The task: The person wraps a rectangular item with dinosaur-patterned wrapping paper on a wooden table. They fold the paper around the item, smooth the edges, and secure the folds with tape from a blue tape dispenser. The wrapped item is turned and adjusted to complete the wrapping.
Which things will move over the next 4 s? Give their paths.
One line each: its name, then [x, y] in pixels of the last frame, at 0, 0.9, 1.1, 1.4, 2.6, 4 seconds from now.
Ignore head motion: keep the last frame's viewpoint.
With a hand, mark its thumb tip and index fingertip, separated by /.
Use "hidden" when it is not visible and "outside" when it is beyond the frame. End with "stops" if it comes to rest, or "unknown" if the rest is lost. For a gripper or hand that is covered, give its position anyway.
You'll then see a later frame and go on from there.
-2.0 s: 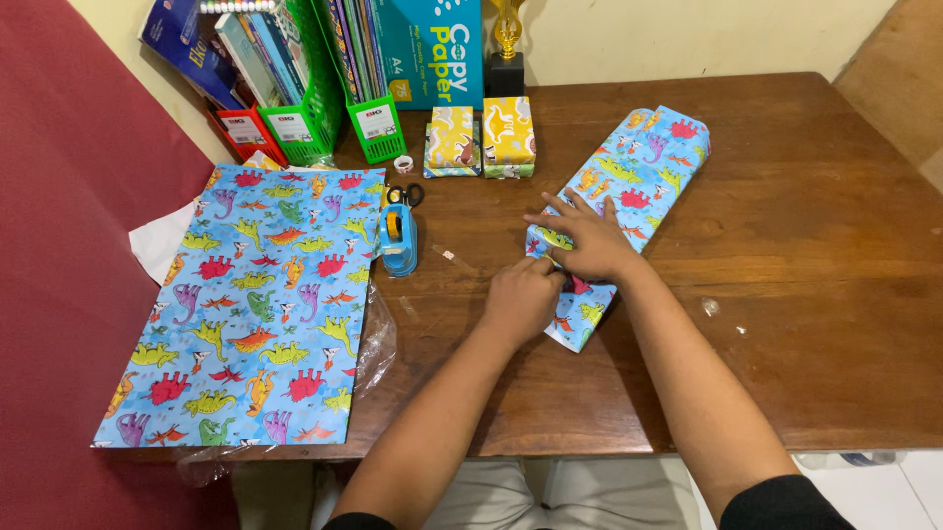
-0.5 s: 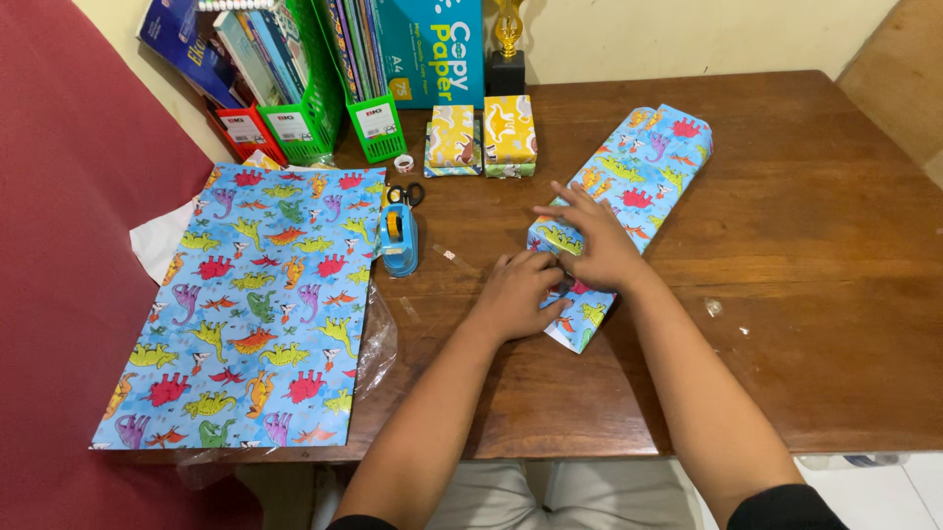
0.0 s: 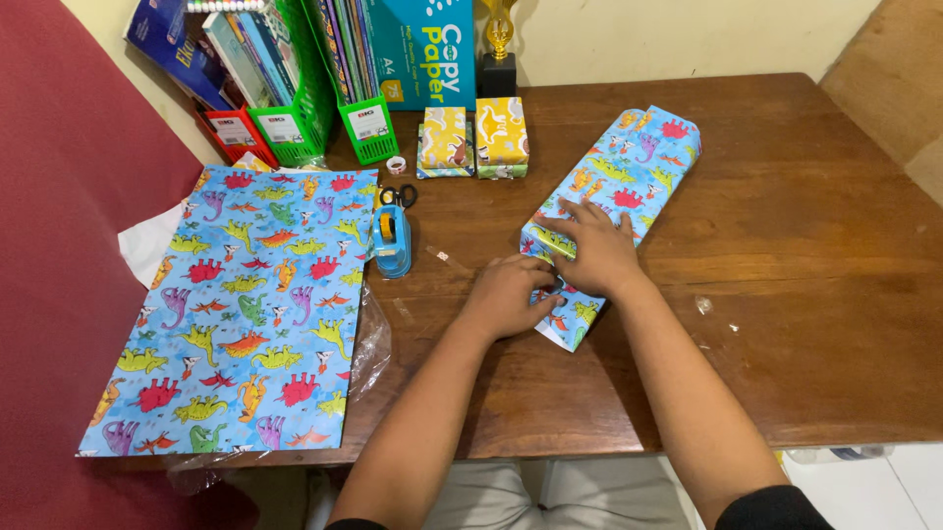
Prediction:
left hand: [559, 307]/[553, 289] [561, 291]/[541, 265] [550, 278]/[533, 249] [558, 289]/[536, 250] [556, 292]/[545, 261] [548, 286]/[552, 264]

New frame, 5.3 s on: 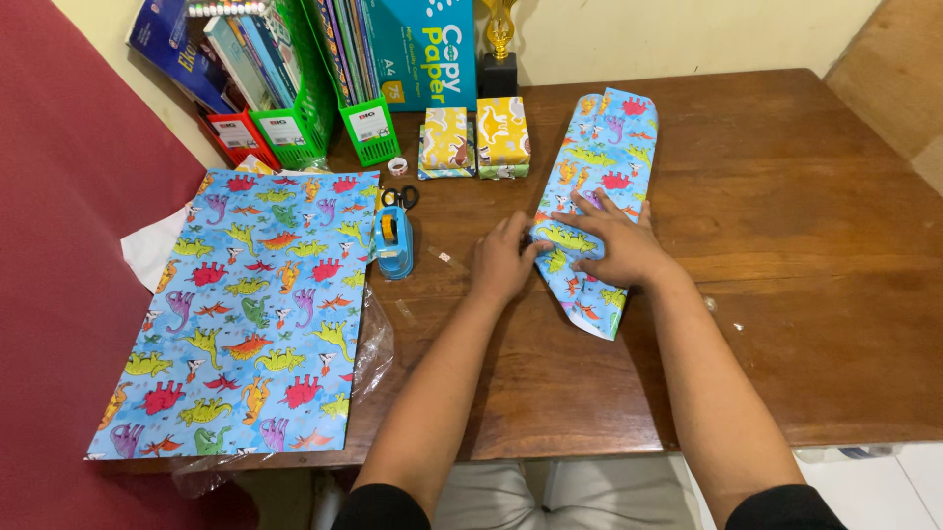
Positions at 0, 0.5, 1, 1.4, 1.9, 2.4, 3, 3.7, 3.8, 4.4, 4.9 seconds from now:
left hand: [552, 243]/[529, 227] [533, 236]/[530, 227] [544, 244]/[528, 225] [569, 263]/[529, 223] [547, 255]/[528, 222] [548, 268]/[525, 238] [620, 353]/[597, 310] [605, 303]/[600, 296] [603, 297]/[595, 291] [612, 300]/[602, 275] [594, 289]/[597, 281]
right hand: [576, 275]/[556, 217] [578, 275]/[557, 218] [580, 274]/[557, 219] [578, 273]/[558, 219] [578, 272]/[558, 216] [574, 275]/[560, 213] [582, 272]/[578, 206] stops

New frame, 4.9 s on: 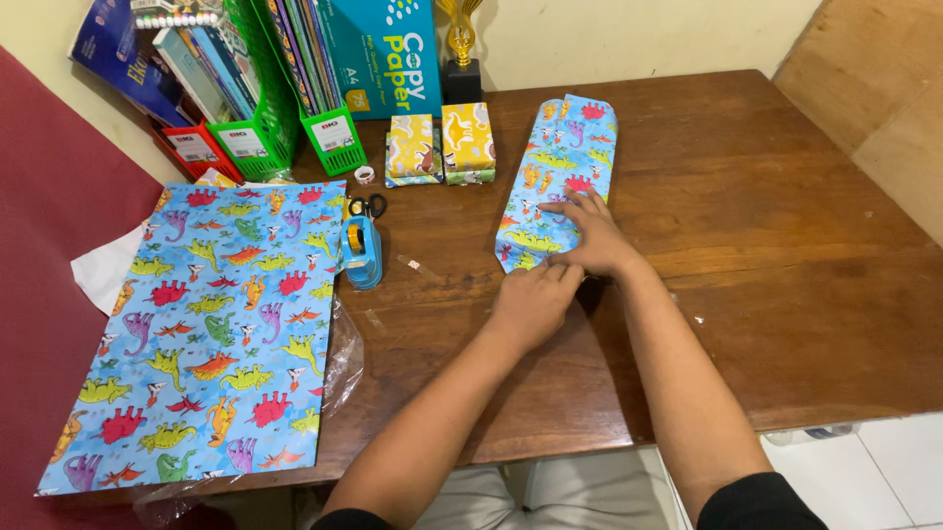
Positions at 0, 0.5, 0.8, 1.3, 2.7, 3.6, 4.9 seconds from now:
left hand: [563, 289]/[566, 281] [554, 288]/[548, 280] [553, 286]/[547, 283] [576, 288]/[573, 281] [561, 264]/[557, 262] [523, 256]/[502, 230] [524, 261]/[509, 225]
right hand: [552, 265]/[542, 207] [607, 266]/[569, 235] [586, 285]/[580, 269] [595, 284]/[577, 266] [579, 272]/[568, 230] [560, 271]/[563, 228] [556, 273]/[554, 225]

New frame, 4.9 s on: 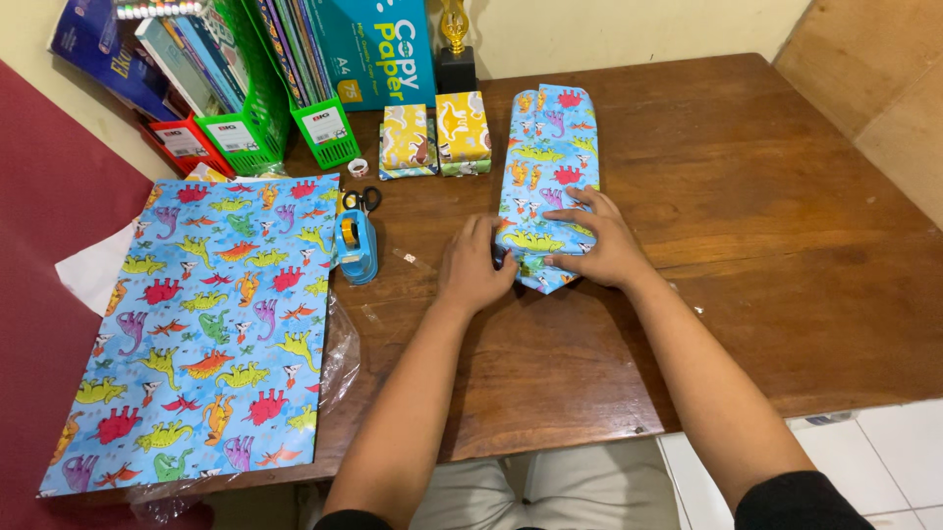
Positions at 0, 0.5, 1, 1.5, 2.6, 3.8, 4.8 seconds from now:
left hand: [519, 255]/[503, 219] [536, 277]/[543, 273] [539, 251]/[539, 247] [539, 239]/[534, 237] [529, 234]/[499, 200] [528, 269]/[513, 217] [528, 261]/[511, 215]
right hand: [552, 267]/[549, 218] [555, 266]/[547, 219] [566, 260]/[541, 228] [556, 267]/[568, 253] [547, 237]/[555, 213] [548, 233]/[541, 222] [540, 245]/[542, 220]

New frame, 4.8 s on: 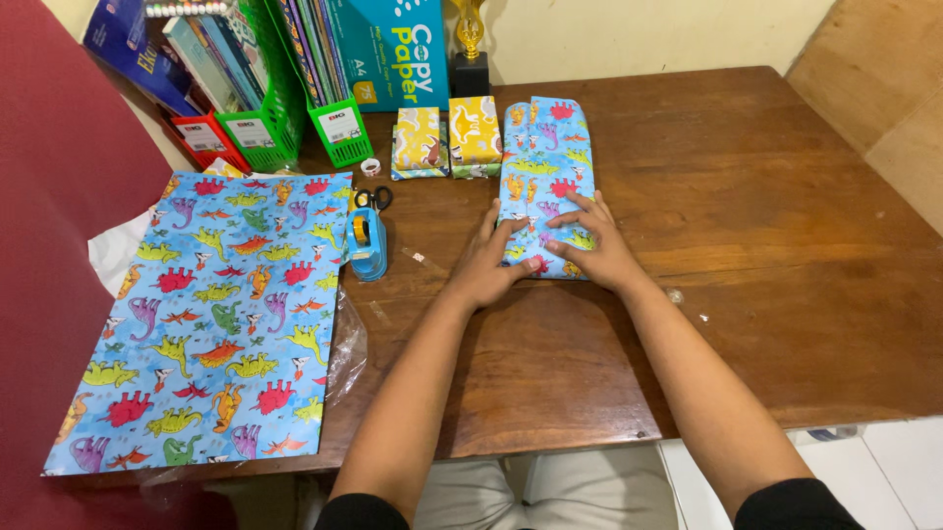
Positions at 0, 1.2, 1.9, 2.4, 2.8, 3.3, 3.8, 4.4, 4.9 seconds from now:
long box in blue dinosaur wrapping paper: [547, 190] [549, 189] [536, 206] [536, 206] [536, 206] [536, 206] [536, 206] [536, 206] [543, 212]
strip of clear tape: hidden hidden hidden hidden hidden [361, 262] [362, 265] [384, 256] [578, 203]
left hand: [539, 265]/[524, 219] [535, 241]/[520, 220] [345, 229]/[344, 227] [362, 236]/[359, 247] [358, 239]/[354, 247] [369, 265]/[366, 280] [370, 267]/[368, 289] [392, 266]/[384, 274] [541, 314]/[531, 269]
right hand: [552, 250]/[555, 225] [550, 239]/[555, 226] [377, 274]/[375, 219] [378, 264]/[366, 229] [372, 262]/[355, 234] [370, 261]/[356, 234] [364, 260]/[354, 230] [388, 255]/[379, 233] [577, 203]/[578, 198]

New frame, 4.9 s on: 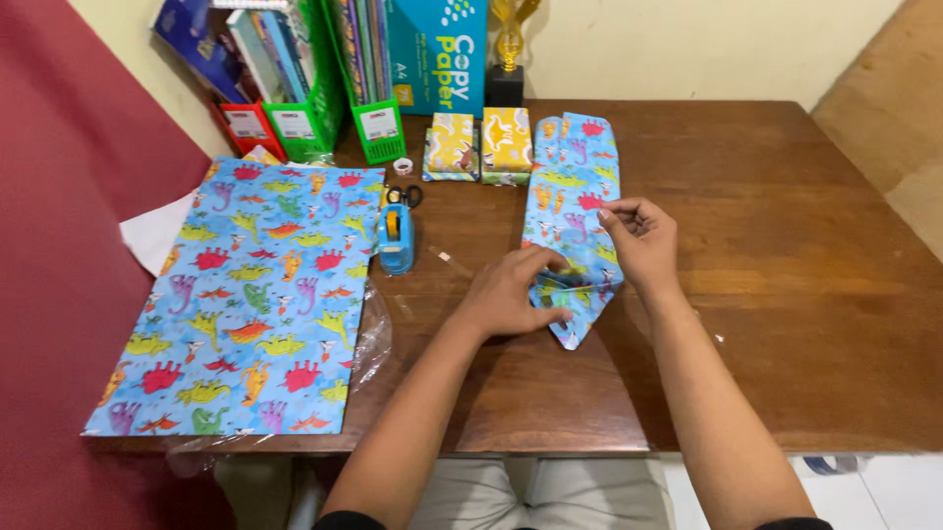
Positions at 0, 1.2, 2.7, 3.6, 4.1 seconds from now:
strip of clear tape: [604, 212] [573, 236] [570, 250] [569, 263] [563, 257]
left hand: [563, 315]/[557, 271] [573, 235]/[564, 213] [564, 263]/[562, 257] [565, 279]/[560, 239] [550, 265]/[522, 229]
right hand: [603, 212]/[604, 207] [576, 280]/[593, 265] [576, 263]/[582, 253] [579, 270]/[580, 255] [571, 271]/[581, 257]

